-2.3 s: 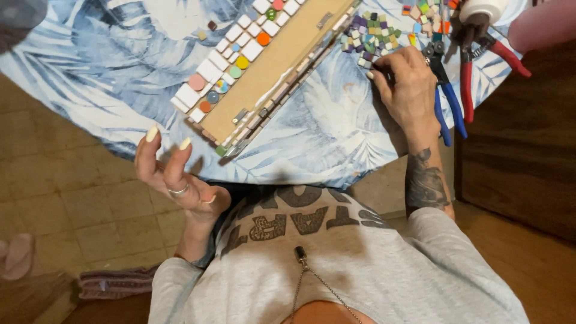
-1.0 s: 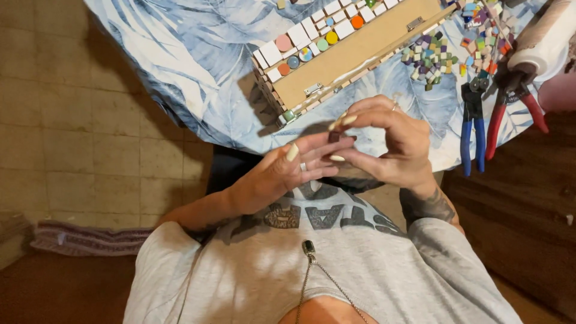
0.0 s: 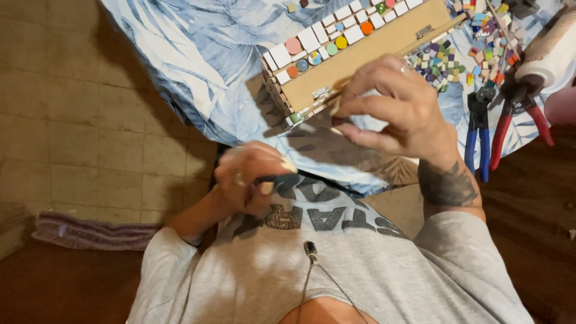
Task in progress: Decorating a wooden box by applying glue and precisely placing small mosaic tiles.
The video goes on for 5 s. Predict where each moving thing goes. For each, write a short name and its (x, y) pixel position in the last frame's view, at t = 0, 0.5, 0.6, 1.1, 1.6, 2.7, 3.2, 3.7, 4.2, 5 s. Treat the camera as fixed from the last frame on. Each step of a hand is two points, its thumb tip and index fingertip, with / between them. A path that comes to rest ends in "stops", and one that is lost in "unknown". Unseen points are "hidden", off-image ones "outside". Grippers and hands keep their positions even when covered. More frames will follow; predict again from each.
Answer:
dark maroon square tile: (337, 121) (304, 111) stops
left hand: (273, 179)/(289, 169) (244, 142)/(258, 138) (244, 141)/(258, 137) (249, 140)/(262, 134) (252, 140)/(265, 132) (248, 150)/(260, 133) (273, 182)/(267, 160) (302, 192)/(290, 160) (294, 169)/(286, 147) (255, 152)/(257, 142)
right hand: (338, 125)/(341, 111) (302, 118)/(300, 104) (302, 118)/(301, 105) (301, 117)/(299, 105) (301, 116)/(295, 104) (318, 134)/(306, 94) (430, 98)/(429, 104) (473, 107)/(450, 125) (431, 73)/(443, 74) (336, 105)/(334, 92)

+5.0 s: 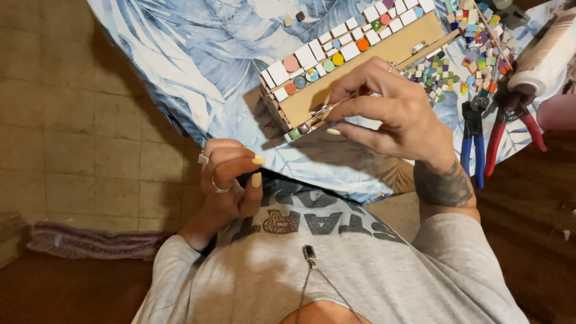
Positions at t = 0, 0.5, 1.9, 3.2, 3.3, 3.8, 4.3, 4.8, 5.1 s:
purple square tile: (332, 124) (314, 124) stops
left hand: (254, 175)/(255, 165) (252, 175)/(256, 166) (300, 190)/(303, 128) (275, 170)/(265, 128) (244, 129)/(237, 110) (326, 1)/outside (348, 20)/outside (348, 18)/(388, 4) (337, 17)/outside
right hand: (333, 128)/(330, 115) (308, 132)/(306, 121) (312, 134)/(305, 121) (394, 109)/(401, 105) (433, 116)/(420, 120) (407, 127)/(418, 91) (424, 90)/(439, 63) (412, 83)/(435, 63) (412, 69)/(431, 44)

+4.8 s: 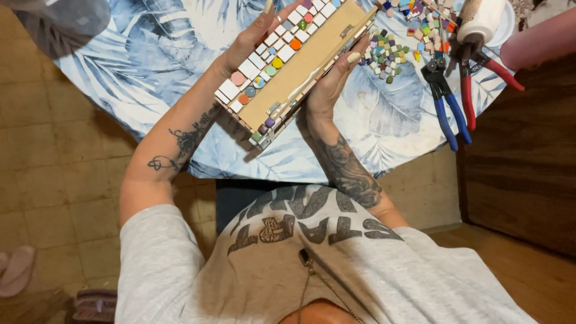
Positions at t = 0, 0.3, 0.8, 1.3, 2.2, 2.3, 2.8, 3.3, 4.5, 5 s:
wooden mosaic box: (295, 65) (289, 63) (283, 69) (264, 75) (250, 65) (250, 65) (251, 70) (271, 83) (267, 91) (267, 91)
left hand: (267, 21)/(304, 0) (260, 23)/outside (244, 73)/(219, 36) (240, 98)/(198, 81) (142, 108)/(123, 70) (99, 76)/(111, 26) (122, 13)/(185, 8) (136, 91)/(180, 53) (278, 51)/(268, 5) (339, 63)/(348, 18)
right hand: (351, 60)/(371, 37) (346, 47)/(360, 22) (303, 19)/(266, 6) (253, 12)/(202, 2) outside outside (296, 127)/(346, 68) (332, 96)/(356, 28) (369, 48)/(380, 12) (356, 96)/(351, 66)

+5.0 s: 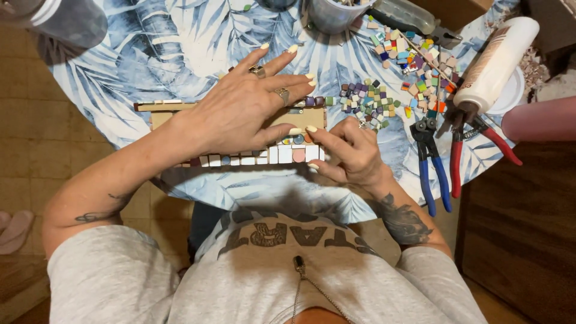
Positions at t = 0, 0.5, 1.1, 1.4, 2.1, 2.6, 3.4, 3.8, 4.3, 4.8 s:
left hand: (294, 130)/(310, 87) (291, 130)/(308, 92) (288, 130)/(307, 90) (287, 131)/(307, 90) (289, 132)/(307, 89) (291, 131)/(313, 87) (290, 125)/(320, 88) (291, 123)/(318, 93) stops
right hand: (314, 161)/(314, 129) (310, 166)/(311, 126) (312, 132)/(314, 101) (305, 133)/(310, 100) (304, 137)/(313, 100) (363, 101)/(366, 80) (325, 128)/(327, 100) (322, 131)/(324, 101) (321, 131)/(325, 101) (320, 138)/(326, 100)

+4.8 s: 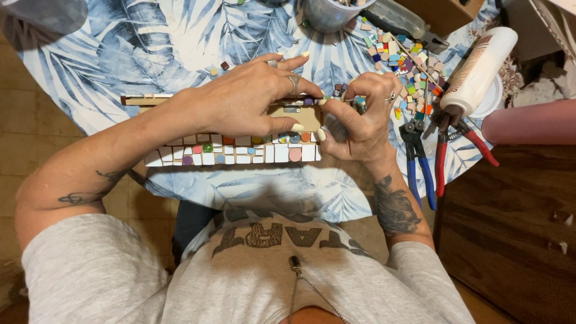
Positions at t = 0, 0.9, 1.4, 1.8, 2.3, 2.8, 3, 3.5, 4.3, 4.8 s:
left hand: (293, 125)/(320, 93) (292, 125)/(320, 95) (293, 126)/(322, 94) (291, 126)/(322, 92) (291, 127)/(320, 92) (279, 108)/(307, 48) (206, 83)/(213, 7) (69, 114)/(82, 86) (69, 114)/(86, 96) (67, 112)/(84, 94)
right hand: (322, 139)/(327, 101) (319, 142)/(326, 103) (325, 128)/(333, 102) (308, 106)/(350, 82) (315, 102)/(354, 81) (370, 88)/(372, 60) (367, 80)/(362, 76) (334, 117)/(341, 104) (334, 116)/(335, 103) (333, 121)/(337, 103)

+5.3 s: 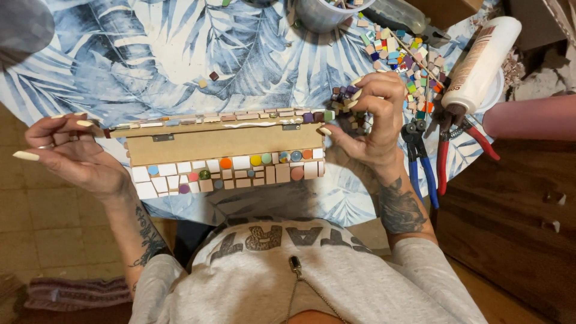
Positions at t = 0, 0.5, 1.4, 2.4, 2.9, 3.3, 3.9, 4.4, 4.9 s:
left hand: (41, 152)/(59, 126) (38, 157)/(57, 128) (13, 205)/(37, 172) (237, 169)/(234, 146) (279, 154)/(277, 120) (293, 131)/(288, 114) (299, 129)/(292, 117) (299, 126)/(289, 116) (297, 129)/(287, 113)
right hand: (327, 125)/(358, 106) (383, 106)/(385, 94) (354, 127)/(366, 123) (299, 124)/(306, 119) (304, 124)/(309, 109) (352, 129)/(353, 122) (357, 133)/(361, 125) (331, 160)/(323, 124) (319, 160)/(306, 123)

